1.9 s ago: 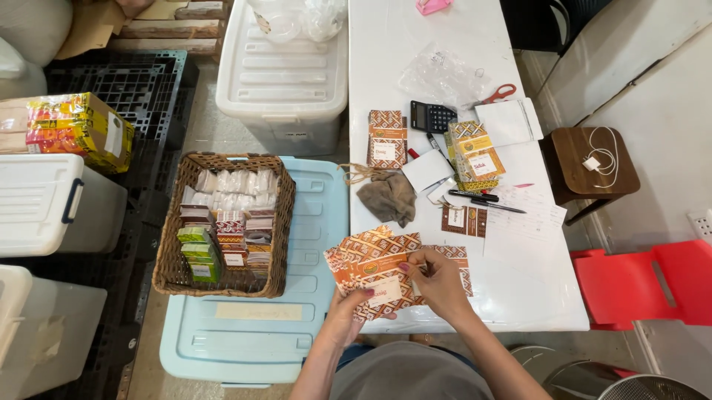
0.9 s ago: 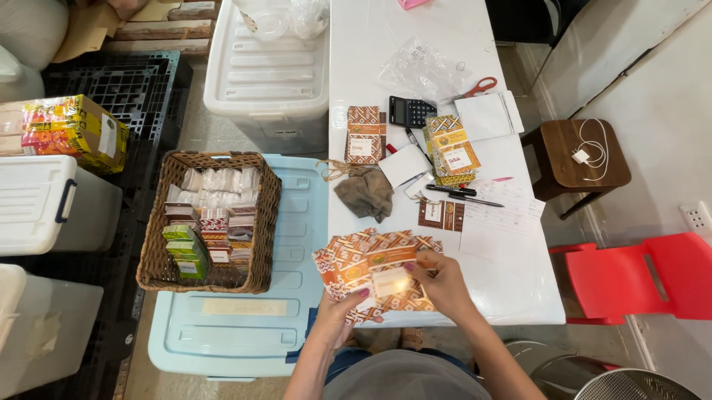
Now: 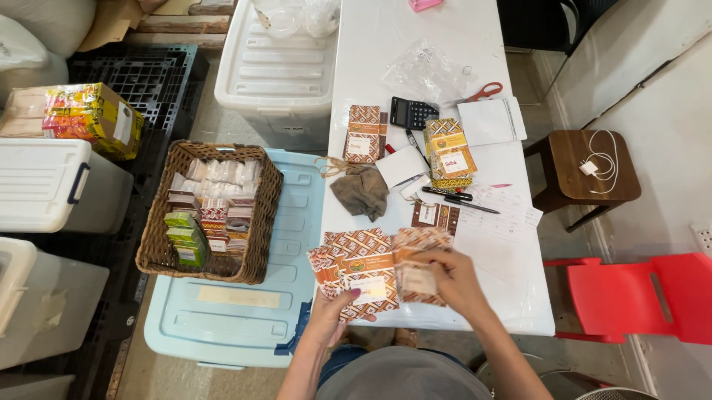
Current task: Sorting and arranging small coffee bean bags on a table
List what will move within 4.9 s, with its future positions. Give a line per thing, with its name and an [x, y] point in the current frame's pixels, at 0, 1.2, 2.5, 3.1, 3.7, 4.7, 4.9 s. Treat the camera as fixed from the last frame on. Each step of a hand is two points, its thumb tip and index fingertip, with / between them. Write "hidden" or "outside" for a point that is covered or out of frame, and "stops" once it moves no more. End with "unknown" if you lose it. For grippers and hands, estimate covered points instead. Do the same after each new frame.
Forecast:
fanned bunch of orange patterned coffee bags: [356, 272] [359, 270] [366, 275] [366, 272] [338, 261] [360, 290] [345, 288]
small stack of orange patterned coffee bags: [423, 264] [425, 269] [425, 278] [423, 272] [443, 268] [447, 302] [453, 272]
left hand: [362, 294]/[349, 265] [367, 289]/[358, 266] [378, 292]/[364, 267] [379, 289]/[369, 264] [352, 271]/[337, 251] [373, 298]/[355, 287] [355, 291]/[337, 280]
right hand: [432, 265]/[412, 259] [428, 265]/[408, 251] [391, 275]/[393, 261] [389, 276]/[401, 275] [430, 279]/[457, 219] [437, 300]/[426, 274] [446, 264]/[436, 244]

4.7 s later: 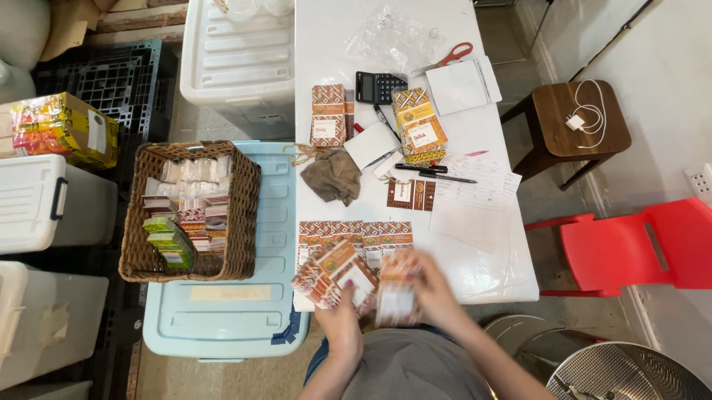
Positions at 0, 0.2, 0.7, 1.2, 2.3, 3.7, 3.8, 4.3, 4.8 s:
fanned bunch of orange patterned coffee bags: [336, 278] [319, 278] [289, 288] [278, 281] [308, 253] [309, 259] [314, 257] [322, 262] [357, 265]
small stack of orange patterned coffee bags: [398, 289] [418, 252] [407, 248] [401, 243] [401, 243] [401, 243] [401, 243] [401, 243] hidden
small stack of orange patterned coffee bags: hidden hidden hidden hidden hidden [362, 258] [394, 247] [374, 265] [407, 261]
left hand: [349, 284]/[332, 274] [329, 280]/[311, 270] [302, 290]/[285, 283] [288, 285]/[277, 275] [312, 270]/[310, 248] [321, 272]/[323, 252] [317, 271]/[316, 252] [338, 274]/[327, 250] [359, 277]/[347, 254]
right hand: [414, 279]/[401, 254] [426, 240]/[415, 221] [416, 241]/[414, 221] [343, 197]/[353, 189] [337, 248]/[343, 247] [375, 250]/[365, 245] [412, 243]/[421, 199] [379, 257]/[394, 271] [413, 256]/[395, 253]

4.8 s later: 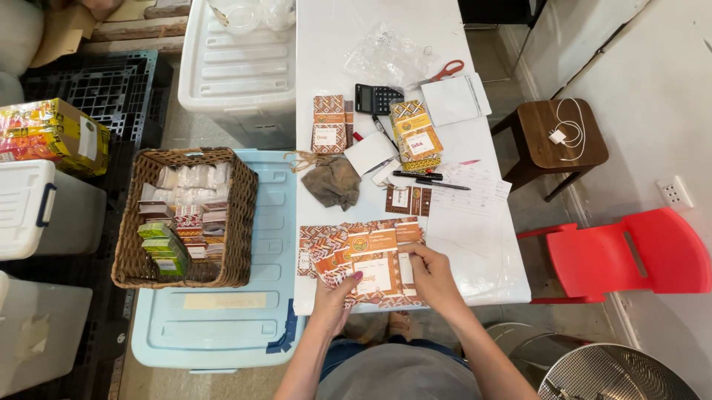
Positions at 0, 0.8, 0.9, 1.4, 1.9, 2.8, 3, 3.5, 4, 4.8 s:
fanned bunch of orange patterned coffee bags: [358, 264] [382, 269] [390, 270] [391, 270] [386, 274] [386, 272] [386, 273] [397, 273] [381, 274] [385, 273]
small stack of orange patterned coffee bags: [407, 260] [443, 257] [443, 263] [460, 261] [441, 268] [431, 268] [434, 269] [453, 267] [431, 272] [432, 269]
left hand: [361, 275]/[348, 254] [386, 283]/[372, 262] [397, 283]/[381, 262] [401, 287]/[385, 266] [405, 286]/[390, 264] [403, 281]/[387, 263] [402, 281]/[389, 262] [402, 283]/[387, 263] [405, 285]/[389, 262] [408, 285]/[394, 263]
right hand: [413, 255]/[395, 252] [454, 259]/[438, 243] [428, 265]/[427, 255] [475, 263]/[454, 248] [452, 271]/[440, 264] [437, 265]/[451, 275] [441, 265]/[449, 275] [467, 265]/[445, 258] [441, 268]/[434, 268] [438, 265]/[452, 278]

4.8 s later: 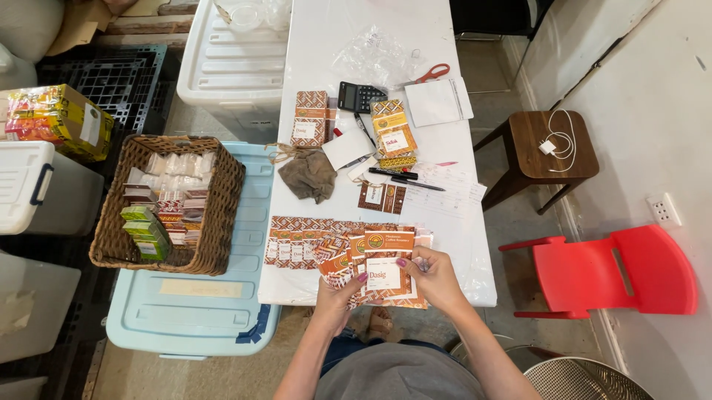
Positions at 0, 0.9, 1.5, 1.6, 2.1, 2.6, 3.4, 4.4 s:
fanned bunch of orange patterned coffee bags: [345, 264] [353, 269] [344, 276] [332, 278] [291, 298] [289, 292] [263, 292] [272, 244]
small stack of orange patterned coffee bags: [395, 264] [398, 307] [404, 290] [409, 263] [397, 251] [401, 245] stops
left hand: [367, 277]/[356, 256] [366, 285]/[349, 272] [355, 284]/[343, 277] [341, 284]/[320, 276] [300, 300]/[274, 295] [299, 299]/[281, 290] [267, 299]/[256, 287] [271, 258]/[278, 243]
right hand: [398, 259]/[411, 273] [397, 294]/[418, 250] [413, 269]/[404, 260] [417, 249]/[408, 236] [400, 239]/[396, 227] [401, 244]/[403, 219] [310, 184]/[325, 185] [299, 244]/[312, 261]

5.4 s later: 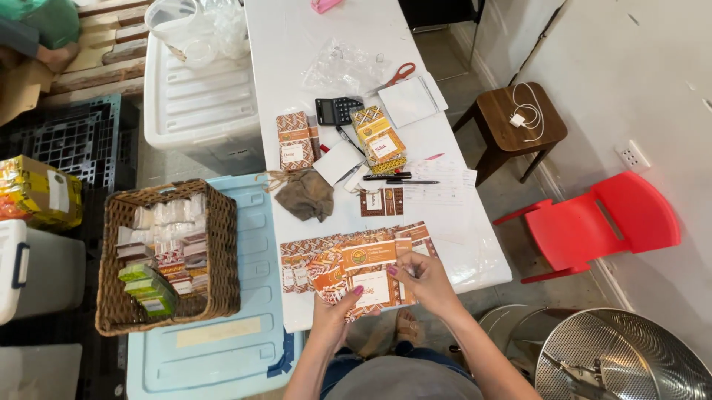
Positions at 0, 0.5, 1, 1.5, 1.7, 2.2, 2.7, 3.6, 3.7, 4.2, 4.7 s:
fanned bunch of orange patterned coffee bags: [356, 276] [365, 283] [367, 288] [383, 282] [387, 283] [373, 288] [390, 284] [378, 284] [377, 285] [372, 289] [390, 286]
small stack of orange patterned coffee bags: hidden [442, 256] [417, 272] [445, 268] [436, 271] [428, 275] [443, 274] [446, 269] [450, 263] [430, 272] [432, 277]
left hand: [364, 288]/[356, 271] [371, 295]/[358, 275] [388, 297]/[372, 278] [393, 296]/[380, 278] [405, 296]/[390, 278] [396, 297]/[378, 276] [402, 296]/[385, 277] [385, 300]/[373, 284] [383, 299]/[370, 281] [390, 297]/[377, 280] [402, 297]/[386, 275]
right hand: [389, 268]/[398, 278] [454, 251]/[447, 222] [426, 270]/[419, 275] [454, 262]/[442, 234] [442, 264]/[427, 243] [439, 266]/[426, 261] [429, 271]/[435, 274] [450, 265]/[439, 255] [459, 258]/[457, 217] [436, 268]/[426, 257] [417, 278]/[417, 274]

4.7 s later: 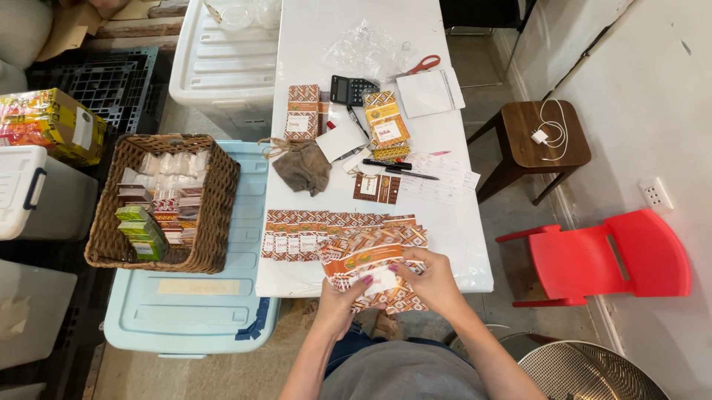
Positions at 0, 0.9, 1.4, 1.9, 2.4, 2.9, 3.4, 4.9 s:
fanned bunch of orange patterned coffee bags: [362, 267] [347, 262] [348, 260] [341, 262] [363, 276] [369, 279] [332, 280] [237, 244]
small stack of orange patterned coffee bags: [405, 267] [420, 260] [407, 265] [419, 260] [412, 313] [414, 317] [426, 238] [394, 232]
left hand: [371, 280]/[361, 257] [357, 279]/[346, 254] [371, 281]/[363, 258] [354, 276]/[342, 254] [374, 298]/[368, 281] [380, 301]/[374, 283] [341, 285]/[317, 277] [240, 251]/[241, 238]
right hand: [390, 265]/[391, 261] [426, 256]/[446, 207] [407, 263]/[401, 258] [424, 263]/[418, 243] [403, 311]/[413, 267] [414, 315]/[402, 283] [425, 228]/[418, 219] [269, 202]/[279, 210]

